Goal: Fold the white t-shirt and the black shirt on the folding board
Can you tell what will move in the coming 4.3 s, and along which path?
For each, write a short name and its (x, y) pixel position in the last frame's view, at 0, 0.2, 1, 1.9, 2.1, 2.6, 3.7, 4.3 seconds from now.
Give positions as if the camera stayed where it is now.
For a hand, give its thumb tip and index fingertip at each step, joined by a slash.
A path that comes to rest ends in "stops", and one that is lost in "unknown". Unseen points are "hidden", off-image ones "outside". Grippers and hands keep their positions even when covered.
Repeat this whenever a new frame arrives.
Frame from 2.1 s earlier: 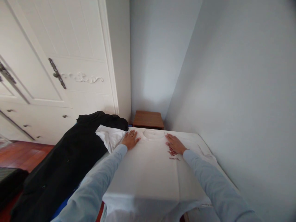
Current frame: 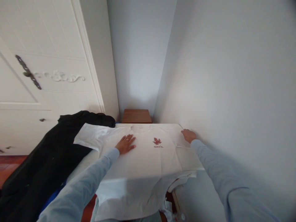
left hand: (135, 146)/(135, 138) (134, 146)/(135, 138) (126, 134)/(125, 129) (127, 152)/(128, 143) (119, 151)/(121, 144) (120, 157)/(123, 147) (113, 151)/(115, 149) (105, 147)/(108, 150)
right hand: (185, 133)/(181, 133) (182, 129)/(180, 129) (151, 135)/(151, 130) (155, 156)/(152, 146) (169, 154)/(166, 146) (160, 168)/(157, 156) (180, 163)/(177, 158) (181, 164)/(178, 159)

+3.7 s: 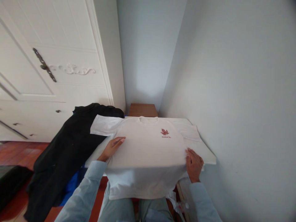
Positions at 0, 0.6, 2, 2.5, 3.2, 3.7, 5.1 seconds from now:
left hand: (124, 140)/(125, 139) (116, 137)/(119, 140) stops

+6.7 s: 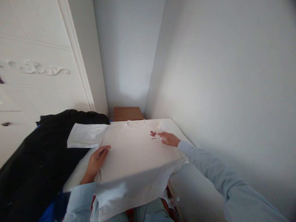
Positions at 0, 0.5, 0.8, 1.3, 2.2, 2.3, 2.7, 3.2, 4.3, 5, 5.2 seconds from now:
white t-shirt: (137, 160) (136, 160) (137, 160) (138, 157) (143, 154) (143, 154) (143, 155) (142, 156) (139, 156) stops
left hand: (110, 149)/(110, 148) (110, 148)/(110, 148) (110, 149)/(110, 149) (154, 146)/(154, 140) (160, 146)/(163, 141) (160, 146)/(162, 142) (160, 146)/(163, 143) (158, 143)/(156, 136) (157, 142)/(156, 137) (157, 141)/(155, 135) (157, 141)/(154, 134)
right hand: (163, 138)/(159, 133) (160, 138)/(157, 135) (165, 131)/(161, 127) (158, 125)/(153, 124) (161, 128)/(160, 126) (161, 128)/(160, 127) (164, 125)/(162, 124) (169, 139)/(167, 136) (151, 129)/(150, 130) (150, 131)/(147, 130) (150, 132)/(147, 129)

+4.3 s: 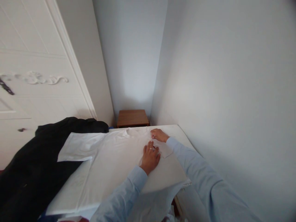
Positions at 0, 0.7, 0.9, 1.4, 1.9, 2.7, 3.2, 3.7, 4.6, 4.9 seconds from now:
white t-shirt: (136, 171) (135, 171) (135, 171) (136, 171) (136, 173) (136, 171) (135, 175) (136, 175) (133, 179) (133, 180)
left hand: (159, 154)/(158, 148) (159, 153)/(157, 145) (158, 153)/(156, 145) (159, 154)/(158, 147) (159, 154)/(157, 147) (79, 146)/(72, 145) (104, 144)/(102, 142) (89, 168)/(93, 156) (87, 173)/(87, 161) (86, 173)/(93, 163)
right hand: (153, 137)/(152, 138) (151, 140)/(149, 139) (151, 141)/(148, 137) (159, 138)/(159, 132) (160, 138)/(159, 133) (134, 165)/(132, 159) (136, 165)/(134, 159) (136, 164)/(134, 159) (113, 153)/(111, 155) (122, 155)/(116, 158)

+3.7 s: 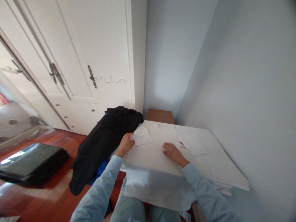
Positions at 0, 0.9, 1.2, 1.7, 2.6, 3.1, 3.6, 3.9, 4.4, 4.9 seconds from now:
left hand: (132, 140)/(134, 134) (129, 144)/(130, 136) (129, 144)/(133, 139) (131, 143)/(134, 140) (131, 144)/(133, 138) (131, 145)/(136, 140) (131, 145)/(136, 141) (131, 145)/(135, 139) stops
right hand: (164, 150)/(162, 146) (148, 136)/(146, 137) (153, 140)/(149, 141) (151, 136)/(148, 137) (147, 141)/(146, 141) (144, 126)/(143, 125) unknown

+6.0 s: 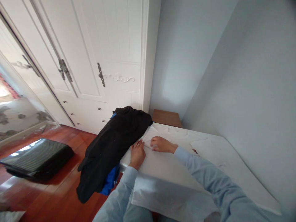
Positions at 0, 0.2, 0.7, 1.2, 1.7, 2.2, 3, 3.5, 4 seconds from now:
white t-shirt: (170, 168) (170, 169) (169, 168) (169, 167) (171, 166) (170, 166) (170, 165) (176, 166) (176, 166)
left hand: (141, 149)/(145, 143) (141, 148)/(145, 143) (142, 147)/(145, 140) (149, 148)/(150, 147) (150, 150)/(150, 146) (149, 151)/(149, 142) (149, 150)/(149, 144) stops
right hand: (153, 150)/(151, 147) (156, 152)/(155, 150) (156, 150)/(156, 152) (154, 150)/(152, 147) (161, 145)/(161, 138) (172, 134)/(172, 129) (174, 133)/(174, 128) (196, 179)/(191, 164) (237, 198)/(235, 184)

